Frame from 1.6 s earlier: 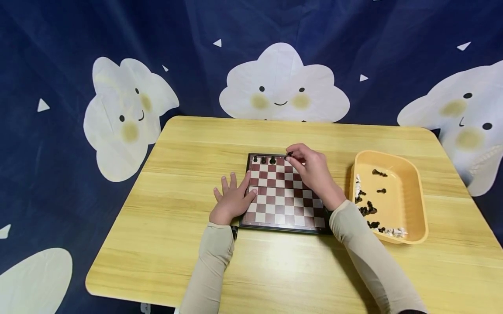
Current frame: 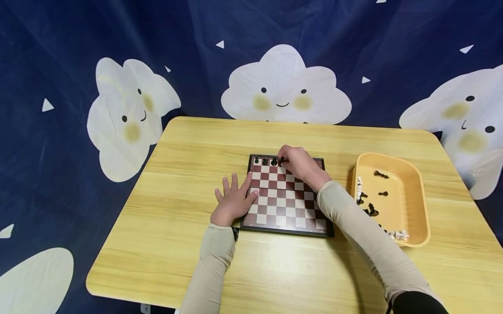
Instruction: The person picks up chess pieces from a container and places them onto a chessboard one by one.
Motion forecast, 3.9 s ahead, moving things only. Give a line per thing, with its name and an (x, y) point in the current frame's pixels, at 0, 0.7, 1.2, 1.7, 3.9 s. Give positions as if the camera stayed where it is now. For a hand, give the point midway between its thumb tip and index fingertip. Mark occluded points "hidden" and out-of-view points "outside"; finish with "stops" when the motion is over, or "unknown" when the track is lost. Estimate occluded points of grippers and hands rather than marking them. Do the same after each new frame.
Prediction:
right hand: (279, 161) (318, 154) (406, 156) (397, 186) (390, 168)

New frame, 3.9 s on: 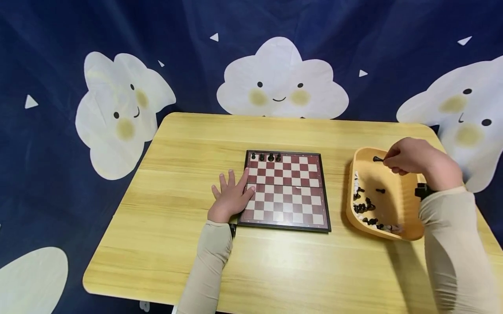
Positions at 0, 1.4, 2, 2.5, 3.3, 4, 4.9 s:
black chess piece: (379, 160) (298, 139) (297, 136) (291, 149) (287, 156) stops
right hand: (387, 163) (306, 135) (298, 134) (291, 147) (288, 154) (290, 151) (397, 156)

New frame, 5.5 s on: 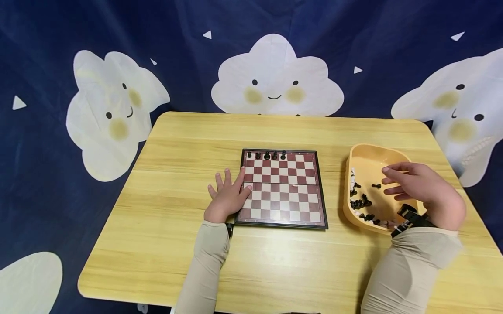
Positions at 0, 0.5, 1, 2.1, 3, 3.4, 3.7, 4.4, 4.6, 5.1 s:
black chess bishop: hidden hidden hidden hidden hidden hidden hidden (373, 183) (365, 172) (325, 169)
right hand: (387, 169) (380, 169) (376, 168) (397, 176) (372, 212) (366, 206) (363, 200) (374, 178) (367, 169) (329, 163)

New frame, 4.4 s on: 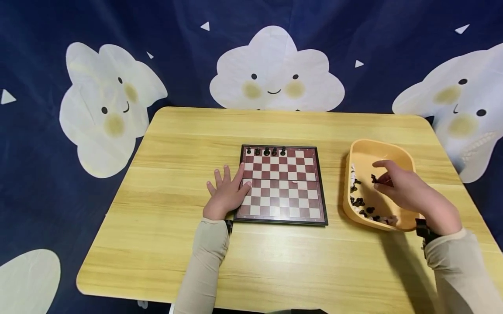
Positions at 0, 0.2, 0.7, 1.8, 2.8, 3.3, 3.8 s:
black chess bishop: (374, 180) (366, 169) (325, 166) (316, 146) (313, 154) (308, 144) (295, 137)
right hand: (375, 175) (368, 166) (330, 160) (313, 146) (310, 154) (306, 144) (294, 136)

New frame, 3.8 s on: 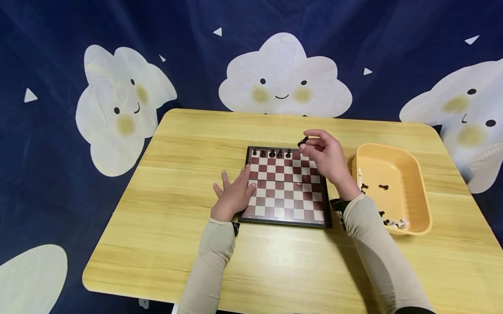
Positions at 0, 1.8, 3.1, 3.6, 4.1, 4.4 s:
black chess bishop: (303, 141) (311, 155) (296, 154) stops
right hand: (302, 141) (312, 153) (297, 152) (296, 153) (300, 155) (318, 160)

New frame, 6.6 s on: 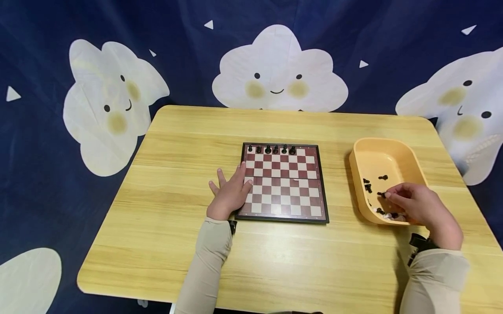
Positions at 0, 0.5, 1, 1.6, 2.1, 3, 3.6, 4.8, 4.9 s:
yellow plastic container: (390, 181) (395, 182) (396, 183) (396, 183) (392, 179) (388, 175) (388, 175) (382, 179) (379, 180)
right hand: (386, 196) (380, 208) (380, 208) (378, 202) (372, 191) (380, 182) (383, 177) (361, 196) (360, 199)

